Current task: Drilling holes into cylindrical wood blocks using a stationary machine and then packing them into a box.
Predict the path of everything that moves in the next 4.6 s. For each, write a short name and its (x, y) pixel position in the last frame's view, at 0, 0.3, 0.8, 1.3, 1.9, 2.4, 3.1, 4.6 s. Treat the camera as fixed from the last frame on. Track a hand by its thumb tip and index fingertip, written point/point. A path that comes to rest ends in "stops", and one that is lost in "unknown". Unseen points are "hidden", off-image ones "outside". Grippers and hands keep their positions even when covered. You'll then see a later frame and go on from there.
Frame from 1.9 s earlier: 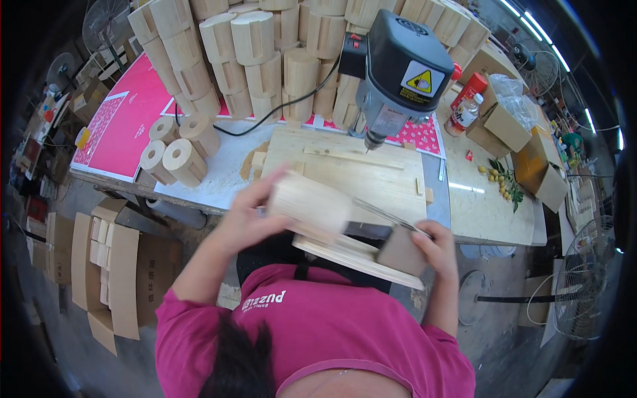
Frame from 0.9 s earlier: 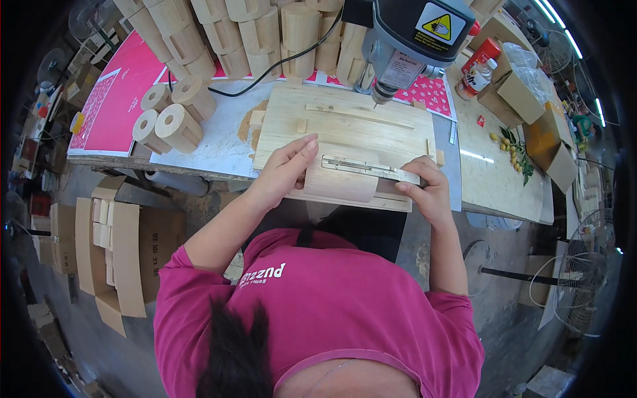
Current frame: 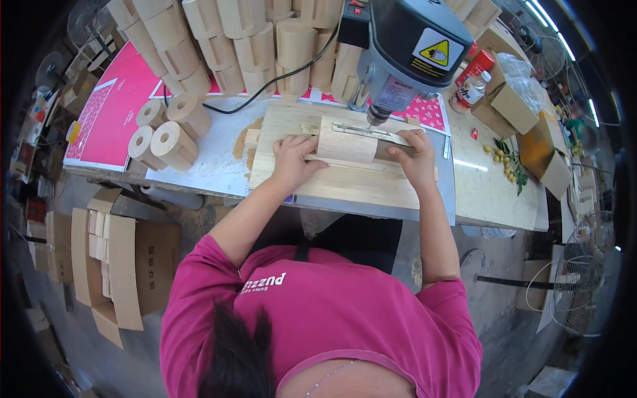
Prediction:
slotted cylindrical wood block: (347, 141) (347, 142) (345, 141) (344, 146) (366, 145) (366, 145) (366, 145) (140, 113)
wooden drilling jig with guide arm: (381, 152) (384, 153) (384, 151) (382, 156) (400, 156) (396, 155) (401, 156) (366, 215)
drill press lever with red knob: (468, 53) (468, 53) (459, 114) (428, 144) (482, 69) (426, 143) (472, 48) (472, 48)
left hand: (323, 167)/(320, 138) (322, 169)/(321, 142) (321, 165)/(322, 139) (320, 171)/(319, 145) (340, 168)/(339, 144) (340, 168)/(341, 144) (349, 167)/(343, 146) (146, 110)/(131, 103)
right hand: (391, 149)/(399, 134) (467, 78)/(473, 64) (459, 104)/(456, 107) (421, 146)/(420, 135) (469, 50)/(465, 61) (413, 144)/(414, 136) (440, 87)/(440, 78) (403, 204)/(405, 199)

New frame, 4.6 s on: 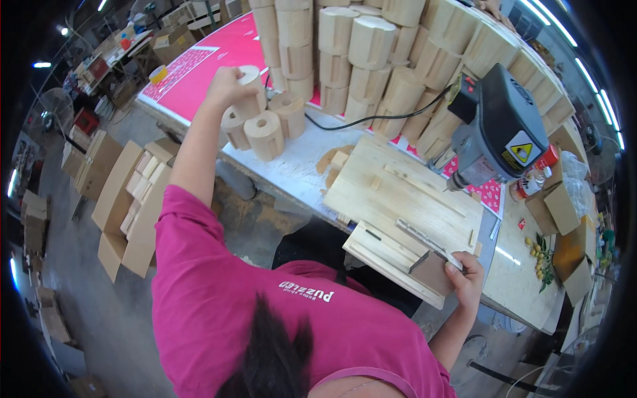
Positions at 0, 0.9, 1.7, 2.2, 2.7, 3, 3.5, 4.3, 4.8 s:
slotted cylindrical wood block: (403, 10) (403, 10) outside (372, 181) (372, 202) (378, 203) (401, 217) (416, 197) (412, 193)
wooden drilling jig with guide arm: (413, 264) (419, 274) (433, 269) (432, 233) (429, 235) (429, 233) (431, 238) (444, 219) (442, 216)
left hand: (252, 91)/(239, 78) (388, 35)/(351, 12) (412, 3)/outside (380, 179)/(391, 163) (380, 198)/(388, 194) (396, 198)/(401, 191) (387, 153)/(393, 157) (389, 215)/(397, 184) (388, 208)/(392, 190)
right hand: (447, 265)/(450, 262) (446, 278)/(449, 272) (457, 282)/(462, 274) (453, 244)/(458, 232) (450, 242)/(455, 229) (449, 240)/(454, 227) (442, 240)/(448, 227) (453, 217)/(462, 205) (548, 141)/(546, 135)

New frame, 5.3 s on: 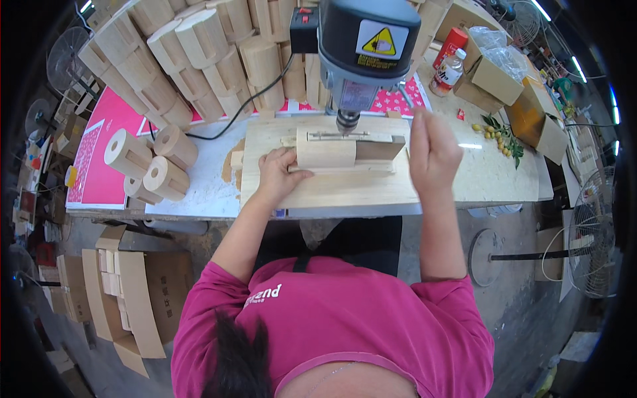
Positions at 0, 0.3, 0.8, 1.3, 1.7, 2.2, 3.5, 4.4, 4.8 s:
slotted cylindrical wood block: (325, 149) (324, 155) (350, 150) (346, 149) (347, 151) (347, 150) (302, 198) (328, 149) (328, 148)
wooden drilling jig with guide arm: (366, 153) (363, 159) (388, 156) (382, 153) (382, 156) (384, 155) (362, 201) (365, 155) (368, 156)
drill press lever with red knob: (419, 119) (400, 141) (429, 35) (412, 134) (416, 134) (425, 31) (425, 31) (425, 31) (429, 35)
left hand: (309, 177)/(304, 159) (308, 182)/(304, 162) (330, 175)/(325, 157) (329, 177)/(324, 157) (329, 178)/(324, 156) (336, 174)/(328, 157) (281, 173)/(286, 186) (310, 179)/(304, 152) (311, 179)/(306, 154)
right hand: (415, 118)/(414, 115) (391, 142)/(390, 133) (416, 12)/(418, 25) (402, 134)/(400, 133) (403, 127)/(405, 127) (406, 66)/(404, 57) (392, 196)/(391, 185) (380, 148)/(383, 131) (415, 19)/(407, 25)

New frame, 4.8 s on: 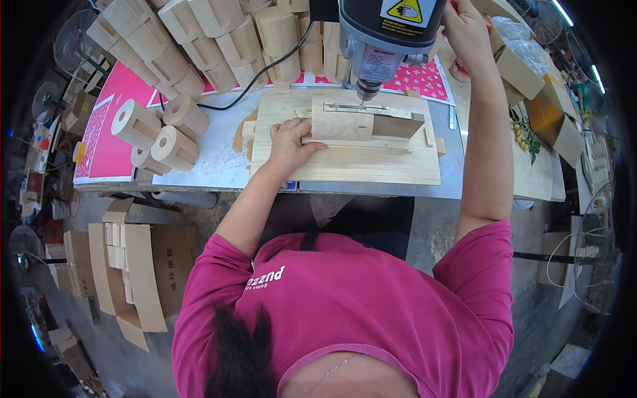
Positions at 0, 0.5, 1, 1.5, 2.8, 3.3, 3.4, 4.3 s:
slotted cylindrical wood block: (342, 119) (340, 120) (341, 120) (360, 121) (359, 129) (323, 177) (300, 175) (323, 181)
wooden drilling jig with guide arm: (383, 129) (381, 129) (382, 128) (398, 128) (399, 137) (385, 187) (394, 191) (376, 186)
drill press lever with red knob: (454, 9) (432, 105) (464, 69) (461, 70) (450, 5) stops
left hand: (323, 150)/(319, 124) (322, 150)/(316, 129) (322, 150)/(316, 129) (339, 150)/(335, 124) (336, 152)/(332, 131) (281, 197)/(280, 180) (270, 200)/(264, 182) (290, 165)/(290, 176)
right hand: outside (424, 106)/(423, 100) (447, 50)/(450, 61) (449, 47)/(451, 60) (410, 137)/(413, 118) (424, 189)/(429, 176) (435, 195)/(438, 185) (396, 184)/(397, 167)

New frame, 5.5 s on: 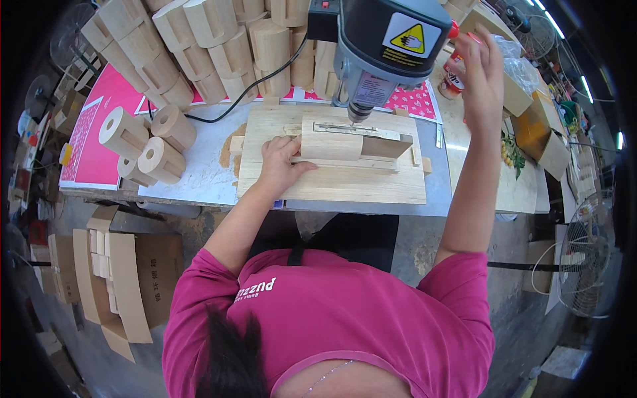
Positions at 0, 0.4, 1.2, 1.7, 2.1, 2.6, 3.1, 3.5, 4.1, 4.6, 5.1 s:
slotted cylindrical wood block: (331, 139) (330, 141) (333, 140) (353, 140) (353, 141) (352, 139) (351, 140) (337, 175) (266, 175) (256, 152) (219, 159)
wooden drilling jig with guide arm: (372, 148) (372, 150) (374, 147) (391, 150) (390, 149) (390, 149) (390, 150) (380, 187) (381, 219) (367, 237) (472, 175)
drill press lever with red knob: (452, 31) (461, 81) (460, 95) (465, 79) (428, 131) (451, 118) (451, 43) stops
left hand: (312, 169)/(308, 139) (312, 169)/(308, 139) (316, 168)/(312, 139) (333, 166)/(330, 140) (333, 169)/(329, 138) (332, 168)/(328, 137) (337, 166)/(330, 144) (318, 203)/(315, 178) (255, 203)/(248, 172) (215, 165)/(252, 154) (192, 168)/(232, 148)
right hand: (458, 50)/(463, 35) (449, 56)/(451, 56) (446, 69)/(446, 75) (452, 54)/(454, 70) (418, 131)/(416, 120) (438, 101)/(434, 97) (423, 92)/(422, 82) (392, 188)/(396, 174) (431, 211)/(434, 201) (433, 216)/(437, 208) (496, 173)/(500, 167)

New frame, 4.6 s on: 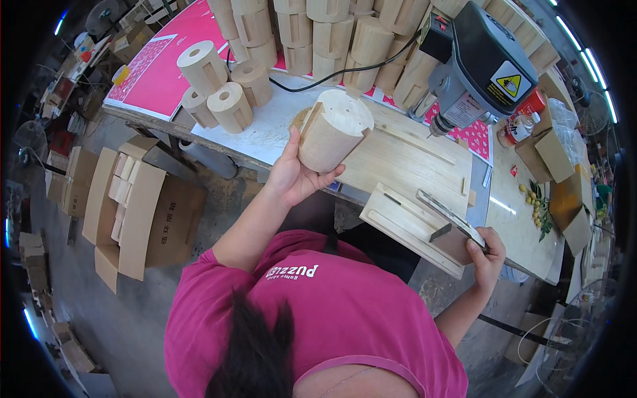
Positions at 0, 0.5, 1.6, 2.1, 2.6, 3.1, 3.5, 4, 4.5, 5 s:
slotted cylindrical wood block: (333, 130) (300, 123) (191, 85) (223, 85) (240, 94) (245, 93) (208, 34) (241, 47) (242, 56) (249, 48)
wooden drilling jig with guide arm: (428, 231) (513, 213) (500, 200) stops
left hand: (291, 128)/(328, 131) (270, 120)/(315, 118) (182, 99)/(167, 87) (177, 86)/(204, 81) (218, 101)/(261, 91) (206, 99)/(237, 91) (210, 47)/(192, 28) (244, 51)/(234, 30) (244, 63)/(236, 37) (248, 69)/(246, 35)
right hand: (469, 242)/(474, 236) (527, 225)/(532, 222) (524, 226)/(530, 223) (517, 217)/(520, 211) (498, 210)/(499, 204) (485, 205)/(486, 199) (482, 207)/(482, 202) (481, 214)/(481, 209) (465, 205)/(465, 200) (426, 208)/(426, 202)

